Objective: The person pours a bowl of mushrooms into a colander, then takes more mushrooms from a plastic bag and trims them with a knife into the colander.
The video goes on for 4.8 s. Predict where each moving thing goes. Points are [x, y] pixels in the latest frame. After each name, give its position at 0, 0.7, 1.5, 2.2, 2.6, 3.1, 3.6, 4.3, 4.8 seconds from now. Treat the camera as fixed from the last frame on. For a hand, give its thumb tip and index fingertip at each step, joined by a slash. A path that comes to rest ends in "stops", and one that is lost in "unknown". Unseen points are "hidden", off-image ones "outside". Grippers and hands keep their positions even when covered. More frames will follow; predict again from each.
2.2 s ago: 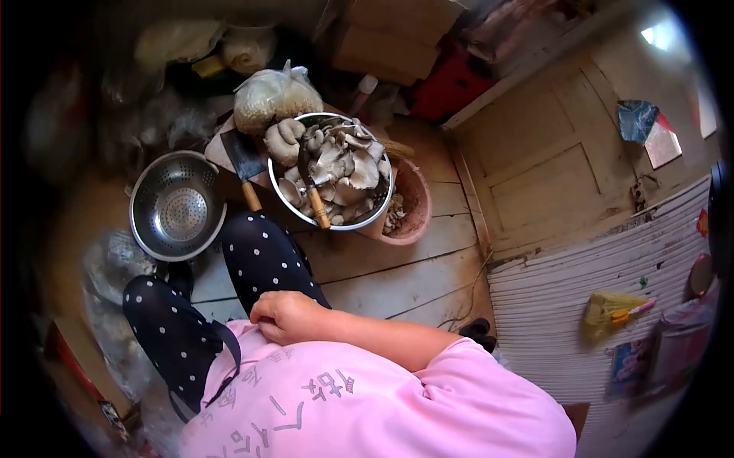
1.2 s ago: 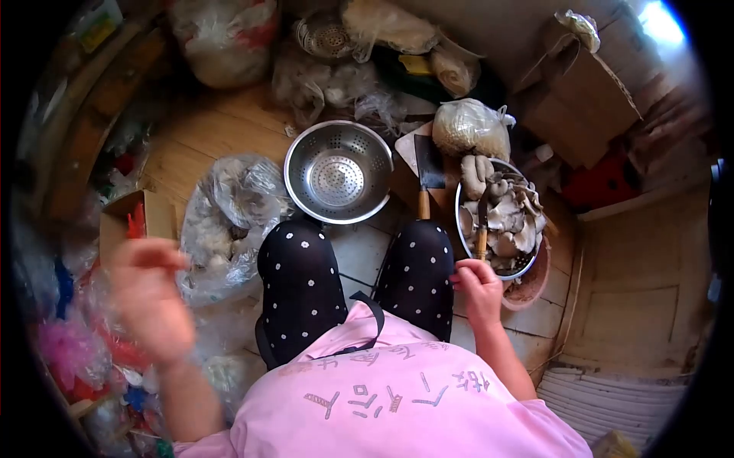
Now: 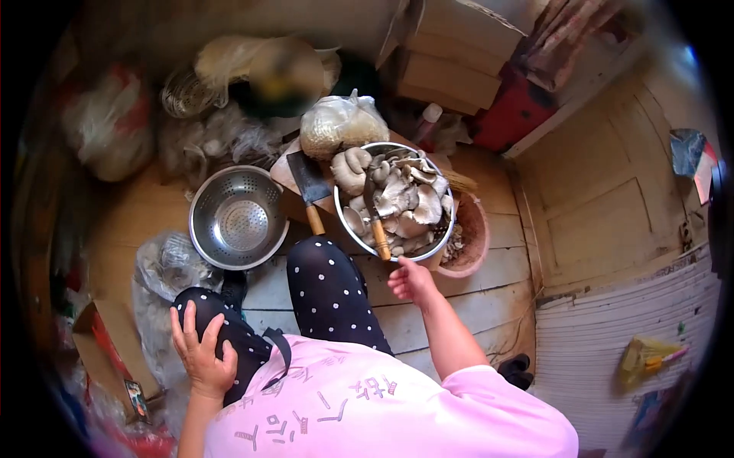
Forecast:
metal colander full of mushrooms: [395, 202] [395, 202] [393, 202] [417, 194] [402, 174] [283, 172] [219, 196] [213, 211] [225, 216]
empty steel colander: [239, 218] [239, 218] [239, 218] [239, 218] [235, 220] [210, 225] [105, 269] [114, 274] [120, 267]
right hand: [398, 259]/[393, 271] [378, 246]/[384, 242] [413, 248]/[416, 251] [430, 256]/[433, 251] [421, 256]/[426, 240] [339, 231]/[339, 217] [266, 234]/[267, 232] [244, 246]/[244, 246] [253, 246]/[255, 248]

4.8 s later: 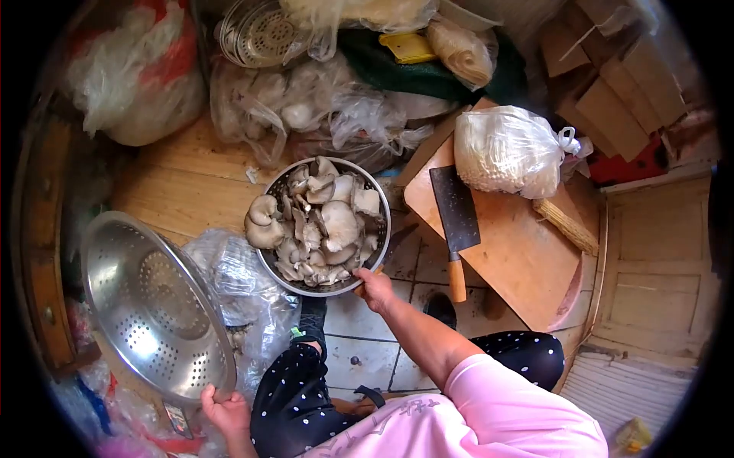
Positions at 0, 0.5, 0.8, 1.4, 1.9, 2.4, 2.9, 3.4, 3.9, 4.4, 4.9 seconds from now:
empty steel colander: [158, 309] [176, 292] [269, 275] [555, 277] [555, 270] stops
curved knife with wooden handle: hidden [381, 301] [447, 355] [547, 388] [539, 386] [498, 404] [483, 395] [463, 389] [461, 389] [462, 383] hidden
large clear plastic bag of mushrooms: [247, 292] [247, 292] [247, 292] [247, 292] [247, 292] [247, 292] [247, 292] [227, 329] [236, 336] [242, 337] [242, 329]
left hand: [207, 385]/[207, 383] [217, 384]/[217, 378] [251, 388]/[253, 384] [516, 319]/[511, 318] [522, 304]/[506, 310] [427, 433]/[431, 409] [242, 404]/[237, 397] [261, 388]/[245, 369] [305, 411]/[306, 404] [310, 417]/[311, 412] [242, 355]/[244, 348]
right hand: [355, 269]/[355, 270] [366, 331]/[374, 337] [425, 389]/[424, 386] [518, 422]/[516, 415] [514, 421]/[510, 414] [485, 427]/[482, 421] [467, 424]/[468, 416] [454, 418]/[455, 411] [454, 415]/[453, 408] [456, 411]/[454, 406] [454, 404]/[453, 399]

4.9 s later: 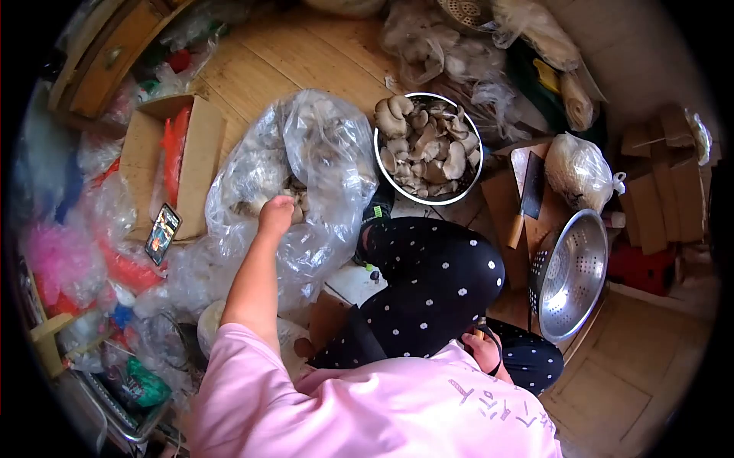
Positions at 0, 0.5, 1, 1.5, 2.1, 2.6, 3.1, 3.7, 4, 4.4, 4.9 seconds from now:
curved knife with wooden handle: hidden hidden hidden hidden [482, 332] [479, 333] [483, 329] [487, 324] [490, 322] [514, 339] [618, 427]
oyster mushroom cluster: hidden hidden hidden [293, 205] [290, 228] [290, 231] [289, 232] [260, 209] [275, 207] [353, 307] [548, 384]
left hand: [291, 205]/[294, 202] [305, 191]/[302, 189] [308, 199]/[304, 192] [302, 217]/[291, 213] [296, 235]/[279, 241] [283, 236]/[276, 237] [295, 245]/[282, 228] [254, 230]/[244, 215] [261, 239]/[257, 208] [328, 349]/[289, 274] [509, 391]/[543, 397]
right hand: [466, 337]/[465, 332] [466, 332]/[466, 325] [463, 327]/[462, 321] [466, 326]/[465, 321] [467, 336]/[468, 336] [467, 338]/[465, 336] [464, 339]/[463, 333] [466, 340]/[465, 336] [469, 343]/[469, 337] [487, 358]/[490, 348] [556, 452]/[572, 440]

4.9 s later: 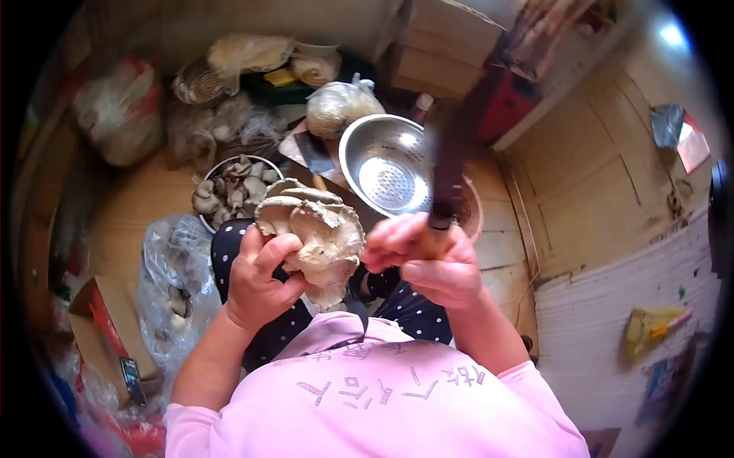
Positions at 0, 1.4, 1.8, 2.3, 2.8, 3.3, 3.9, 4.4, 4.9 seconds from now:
curved knife with wooden handle: [450, 177] [404, 219] [419, 191] [401, 193] [410, 222] [451, 189] [496, 178] [456, 163] [431, 203]
oyster mushroom cluster: [312, 235] [383, 203] [387, 193] [393, 194] [381, 178] [404, 176] [419, 178] [398, 168] [369, 164]
left hand: [299, 268]/[298, 242] [363, 227]/[378, 204] [370, 215]/[386, 194] [377, 212]/[391, 194] [367, 195]/[371, 175] [390, 202]/[391, 175] [393, 199]/[402, 153] [389, 192]/[389, 164] [358, 168]/[362, 168]
right hand: [404, 270]/[388, 243] [404, 257]/[401, 248] [407, 226]/[402, 214] [395, 231]/[394, 229] [398, 256]/[400, 256] [427, 223]/[428, 208] [463, 203]/[447, 185] [426, 192]/[432, 178] [426, 219]/[418, 207]

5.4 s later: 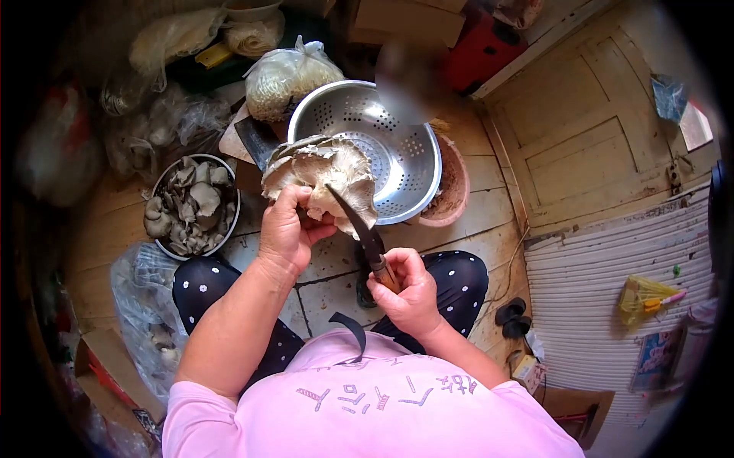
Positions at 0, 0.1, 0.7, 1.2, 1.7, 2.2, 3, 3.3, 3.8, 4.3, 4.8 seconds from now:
curved knife with wooden handle: [367, 240] [363, 243] [366, 249] [361, 242] [361, 239] [363, 241] [371, 249] [366, 252] [351, 246] [360, 251] [413, 198]
oyster mushroom cluster: [322, 181] [322, 182] [321, 187] [324, 193] [330, 194] [328, 192] [320, 181] [314, 181] [304, 179] [304, 174] [379, 266]
left hand: [304, 188]/[316, 193] [306, 189]/[317, 194] [308, 198]/[312, 188] [312, 201]/[311, 192] [316, 201]/[316, 202] [310, 195]/[313, 200] [304, 178]/[310, 178] [298, 186]/[306, 186] [286, 184]/[296, 178] [285, 181]/[292, 180] [367, 277]/[339, 232]
right hand: [372, 284]/[381, 262] [374, 282]/[383, 259] [382, 282]/[383, 252] [381, 272]/[378, 241] [378, 270]/[378, 238] [380, 272]/[380, 240] [387, 277]/[387, 246] [384, 280]/[383, 248] [369, 274]/[368, 244] [377, 278]/[376, 252] [395, 257]/[385, 244]

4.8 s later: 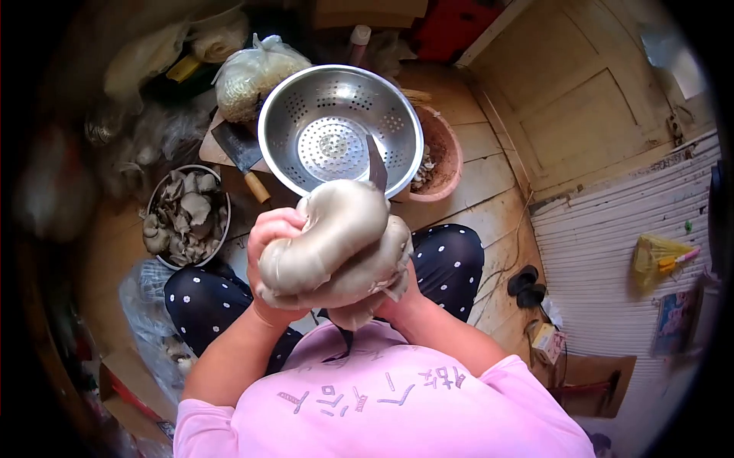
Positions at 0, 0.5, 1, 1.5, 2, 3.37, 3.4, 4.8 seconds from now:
curved knife with wooden handle: [377, 174] [377, 228] [326, 260] [324, 255] [318, 243] [332, 248] [334, 250] [348, 120]
oyster mushroom cluster: [337, 252] [276, 187] [267, 182] [279, 191] [294, 205] [287, 199] [289, 200] [295, 140]
left hand: [326, 264]/[290, 222] [263, 218]/[263, 191] [243, 199]/[260, 188] [253, 204]/[272, 196] [274, 213]/[290, 209] [265, 203]/[287, 206] [266, 204]/[288, 207] [287, 143]/[288, 140]
right hand: [366, 239]/[355, 227] [362, 264]/[352, 242] [333, 293]/[332, 274] [335, 279]/[335, 255] [338, 270]/[339, 255] [348, 271]/[348, 256] [348, 271]/[347, 255] [328, 147]/[337, 140]

